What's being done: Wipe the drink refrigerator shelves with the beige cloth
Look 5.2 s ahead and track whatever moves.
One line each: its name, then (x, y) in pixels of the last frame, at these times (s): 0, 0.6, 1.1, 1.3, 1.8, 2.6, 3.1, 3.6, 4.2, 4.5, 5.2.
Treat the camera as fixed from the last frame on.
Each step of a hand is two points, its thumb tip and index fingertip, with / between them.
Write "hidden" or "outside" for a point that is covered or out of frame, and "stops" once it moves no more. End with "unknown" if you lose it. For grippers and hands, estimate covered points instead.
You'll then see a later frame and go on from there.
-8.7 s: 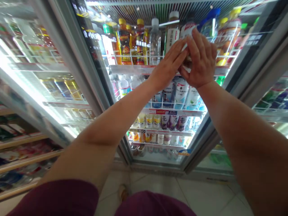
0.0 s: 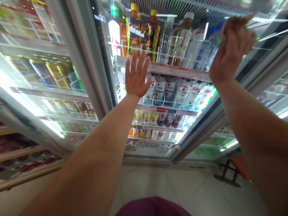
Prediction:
beige patterned cloth: (238, 31) outside (250, 2) outside outside outside outside outside outside outside outside
left hand: (152, 75)/(150, 57) (152, 76)/(152, 58) (152, 76)/(153, 58) (151, 77)/(152, 58) (148, 71)/(149, 53) (140, 47)/(140, 18) (141, 48)/(139, 20) (139, 48)/(139, 17) stops
right hand: (225, 41)/(227, 27) outside (234, 2)/outside (225, 7)/outside (222, 10)/outside (191, 17)/outside outside outside outside unknown

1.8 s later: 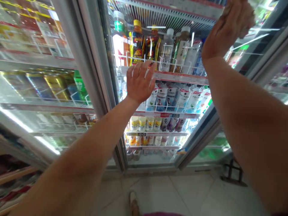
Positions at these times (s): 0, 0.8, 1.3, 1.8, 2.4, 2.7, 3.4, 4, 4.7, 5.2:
beige patterned cloth: (240, 17) (209, 12) (223, 5) (217, 9) (178, 8) (179, 7) (181, 2) outside (235, 10) (222, 22)
left hand: (155, 79)/(155, 63) (148, 59)/(147, 34) (148, 59)/(146, 35) (146, 59)/(147, 33) (148, 60)/(145, 32) (146, 59)/(145, 33) (147, 59)/(144, 33) (146, 59)/(143, 34) (144, 60)/(146, 34) (145, 59)/(147, 34)
right hand: (217, 26)/outside (193, 32)/(189, 13) (195, 0)/outside (189, 10)/outside (178, 15)/(176, 3) unknown

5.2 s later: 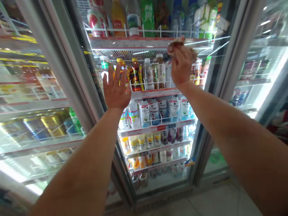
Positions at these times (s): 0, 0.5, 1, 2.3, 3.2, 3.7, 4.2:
beige patterned cloth: (182, 49) (167, 78) (190, 54) (201, 85) (209, 39) (167, 82) hidden
left hand: (130, 87)/(127, 69) (130, 86)/(126, 69) (130, 86)/(125, 69) (134, 84)/(121, 70) (135, 83)/(123, 69) (135, 84)/(124, 69) (135, 84)/(123, 70)
right hand: (174, 59)/(170, 50) (166, 85)/(157, 80) (185, 63)/(179, 54) (194, 93)/(189, 88) (198, 48)/(194, 39) (165, 89)/(156, 88) unknown

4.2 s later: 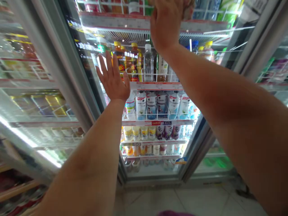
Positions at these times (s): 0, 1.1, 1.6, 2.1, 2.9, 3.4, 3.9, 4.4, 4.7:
beige patterned cloth: hidden (133, 74) (124, 58) (125, 64) (111, 36) (130, 34) (151, 47) (169, 49) (162, 19)
left hand: (127, 73)/(114, 55) (136, 88)/(136, 73) (124, 65)/(124, 51) (128, 75)/(128, 64) (119, 58)/(120, 40) (135, 50)/(135, 36) (151, 56)/(155, 45) (170, 55)/(175, 47) (170, 39)/(173, 29)

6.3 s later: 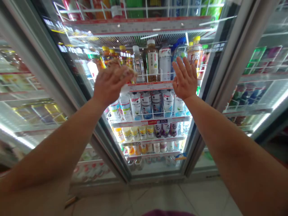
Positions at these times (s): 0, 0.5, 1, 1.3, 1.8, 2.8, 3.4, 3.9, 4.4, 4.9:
beige patterned cloth: (122, 70) (104, 69) (97, 72) (115, 107) (112, 83) (132, 54) (137, 38) (155, 37) (149, 75) (138, 100)
left hand: (123, 83)/(132, 77) (111, 85)/(115, 77) (107, 91)/(109, 80) (113, 110)/(122, 106) (111, 91)/(118, 81) (135, 64)/(141, 58) (144, 52)/(147, 45) (159, 51)/(167, 43) (150, 79)/(154, 75) (133, 105)/(144, 100)

